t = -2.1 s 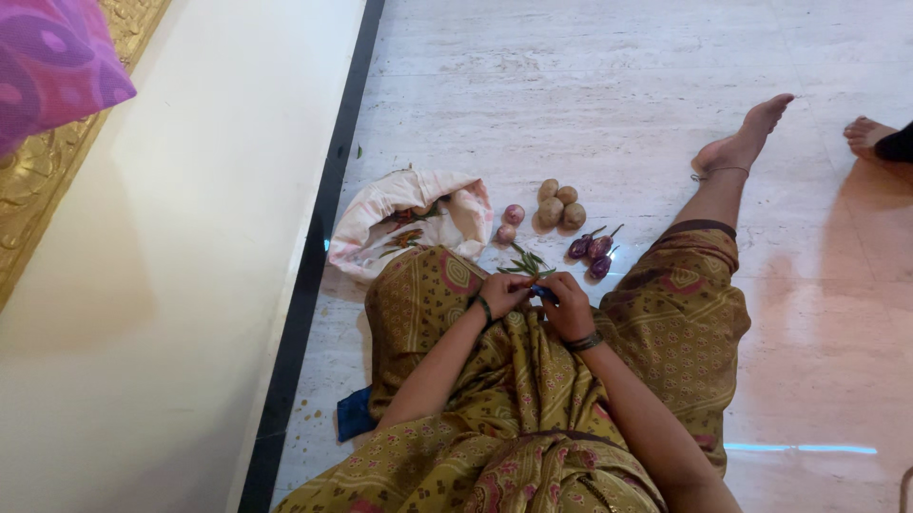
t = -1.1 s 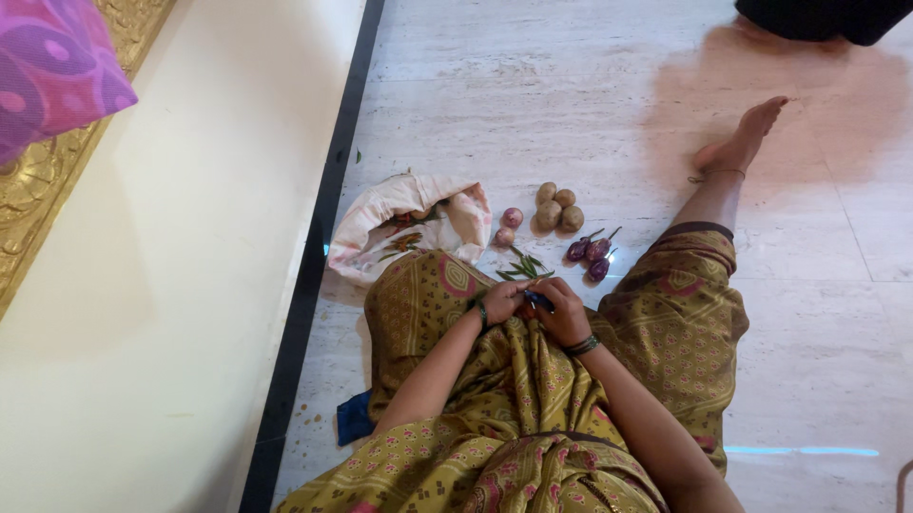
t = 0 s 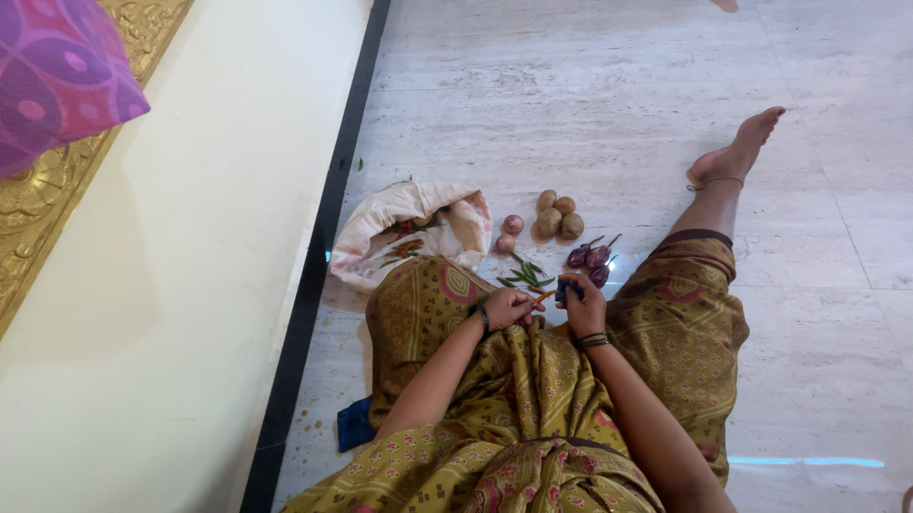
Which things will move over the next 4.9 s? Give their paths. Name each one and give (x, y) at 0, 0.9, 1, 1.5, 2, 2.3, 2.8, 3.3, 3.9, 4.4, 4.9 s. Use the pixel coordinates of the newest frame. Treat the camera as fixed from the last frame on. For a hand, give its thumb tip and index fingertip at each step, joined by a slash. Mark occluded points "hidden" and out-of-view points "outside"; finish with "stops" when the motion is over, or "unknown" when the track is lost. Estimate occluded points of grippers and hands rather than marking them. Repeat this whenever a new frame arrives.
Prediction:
small dark blue cloth: (568, 291) (585, 290) (577, 292) (565, 285) (563, 283) (561, 282) (559, 281) (580, 254) (600, 236) hidden hidden
left hand: (535, 304)/(543, 310) (524, 274)/(530, 283) (527, 278)/(527, 287) (496, 256)/(492, 271) (501, 254)/(513, 271) (506, 252)/(520, 277) (499, 254)/(514, 268) (508, 256)/(514, 280) (498, 253)/(504, 248) (433, 252)/(431, 246) (394, 375)/(394, 374)
right hand: (565, 285)/(560, 276) (579, 281)/(583, 278) (571, 284)/(573, 281) (550, 283)/(558, 279) (536, 295)/(545, 268) (536, 289)/(544, 265) (547, 280)/(560, 254) (572, 250)/(568, 247) (588, 236)/(582, 229) (540, 322)/(546, 318) (511, 322)/(514, 316)

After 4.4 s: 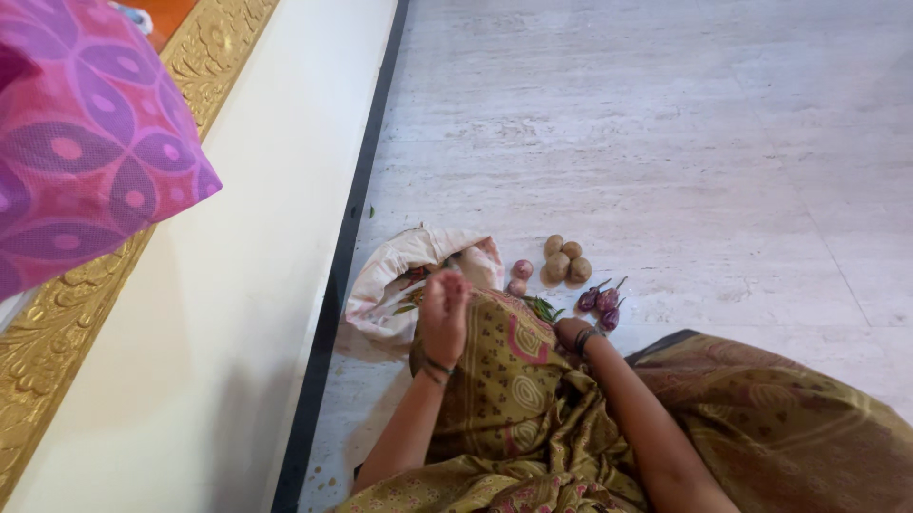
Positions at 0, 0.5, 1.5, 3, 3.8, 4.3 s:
left hand: (462, 288)/(460, 282) (416, 410)/(416, 409) (391, 389)/(392, 379) (430, 307)/(420, 299) (448, 271)/(446, 261) (450, 262)/(447, 268)
right hand: (554, 349)/(559, 344) (524, 350)/(527, 344) (527, 348)/(530, 347) (546, 371)/(546, 367) (549, 368)/(545, 366) (548, 373)/(541, 356)

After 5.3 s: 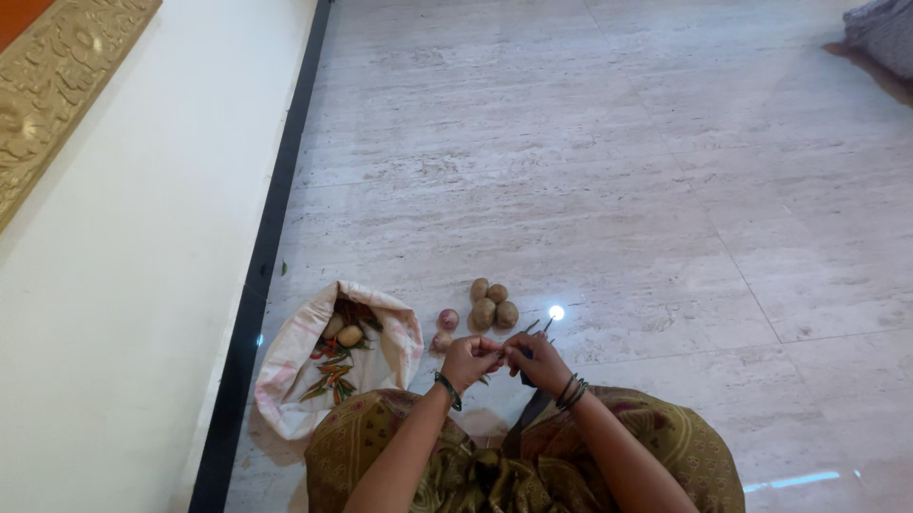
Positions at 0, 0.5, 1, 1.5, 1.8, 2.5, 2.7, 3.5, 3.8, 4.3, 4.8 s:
small dark blue cloth: (526, 370) (530, 343) (514, 344) (497, 345) (494, 348) (498, 357) (509, 342) (512, 341) (504, 350) (512, 341) (513, 340)
left hand: (500, 352)/(501, 349) (494, 366)/(499, 360) (510, 373)/(516, 368) (496, 358)/(502, 352) (496, 357)/(500, 352) (499, 365)/(504, 347) (503, 366)/(506, 351) (501, 366)/(506, 351) stops
right hand: (508, 350)/(507, 353) (525, 345)/(527, 325) (506, 365)/(497, 343) (491, 362)/(489, 331) (501, 354)/(491, 336) (501, 360)/(493, 347) (512, 345)/(508, 333) (511, 343)/(508, 331) (503, 354)/(498, 340) (510, 343)/(508, 331) (511, 342)/(509, 330)

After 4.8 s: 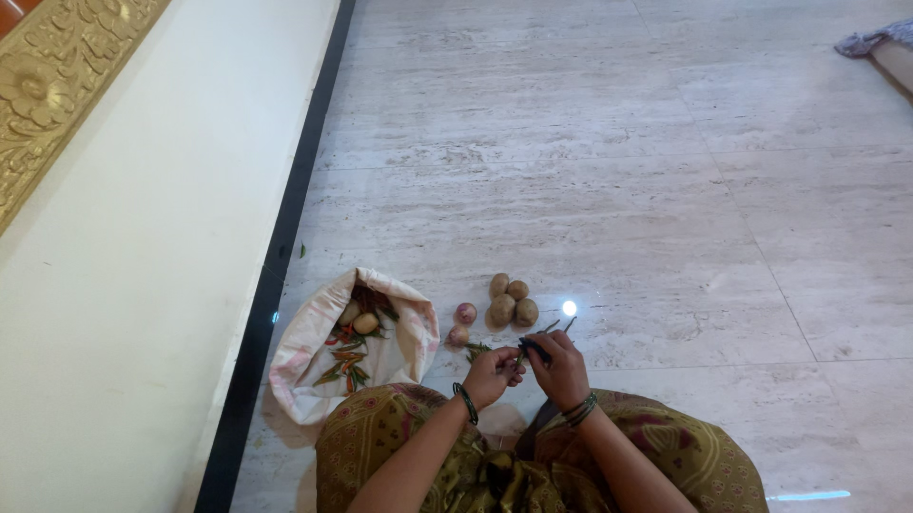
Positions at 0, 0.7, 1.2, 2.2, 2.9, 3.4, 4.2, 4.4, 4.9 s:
small dark blue cloth: (532, 348) (518, 361) (526, 348) (525, 349) (515, 360) (523, 350) (516, 362) stops
right hand: (530, 350)/(529, 337) (520, 362)/(516, 350) (528, 351)/(526, 340) (526, 352)/(525, 340) (518, 362)/(515, 353) (526, 352)/(524, 340) (520, 363)/(516, 354) (517, 367)/(513, 359) (515, 370)/(508, 358)

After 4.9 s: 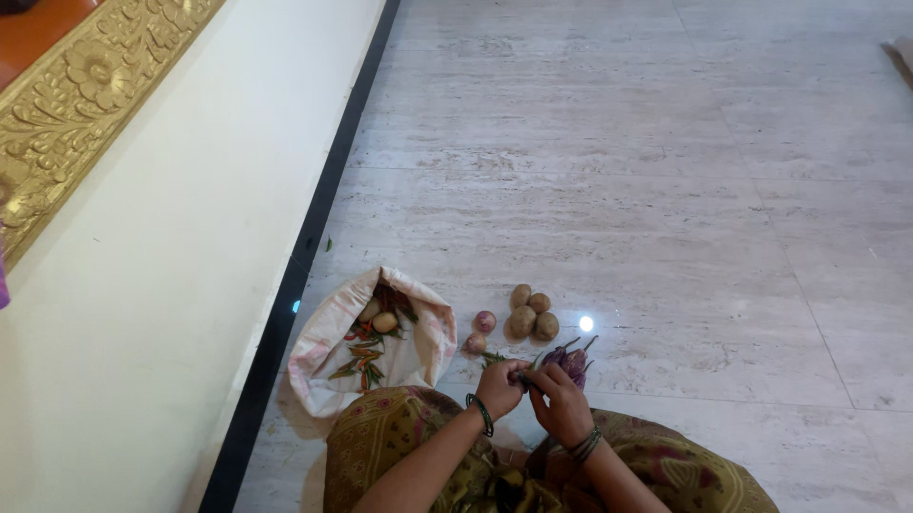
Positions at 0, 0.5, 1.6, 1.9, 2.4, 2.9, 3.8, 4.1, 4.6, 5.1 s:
small dark blue cloth: (528, 380) (530, 378) (530, 379) (541, 371) (540, 370) (531, 377) (529, 372) (529, 374) (539, 374) (544, 370)
right hand: (533, 385)/(527, 372) (534, 383)/(531, 371) (536, 380)/(529, 366) (545, 372)/(542, 360) (544, 375)/(541, 363) (537, 383)/(532, 372) (538, 380)/(532, 368) (537, 380)/(532, 368) (541, 375)/(536, 365) (545, 371)/(544, 359)

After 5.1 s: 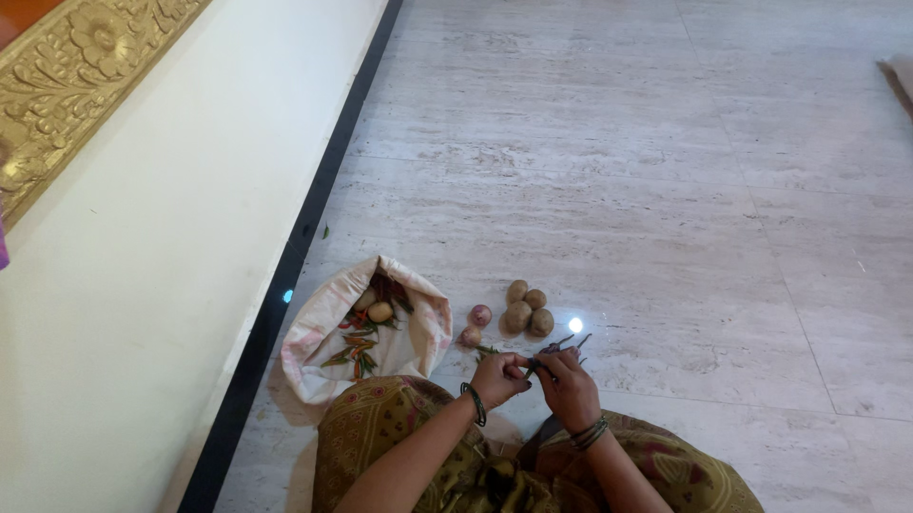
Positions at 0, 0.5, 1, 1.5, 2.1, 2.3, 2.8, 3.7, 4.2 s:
left hand: (527, 385)/(530, 368) (527, 382)/(530, 366) (534, 387)/(536, 381) (532, 377)/(523, 377) (529, 378)/(523, 384) (529, 375)/(522, 384) (527, 365)/(527, 379) (525, 368)/(526, 381) (526, 360)/(523, 383)
right hand: (539, 368)/(538, 356) (537, 368)/(538, 357) (561, 348)/(550, 345) (551, 362)/(546, 362) (537, 374)/(530, 369) stops

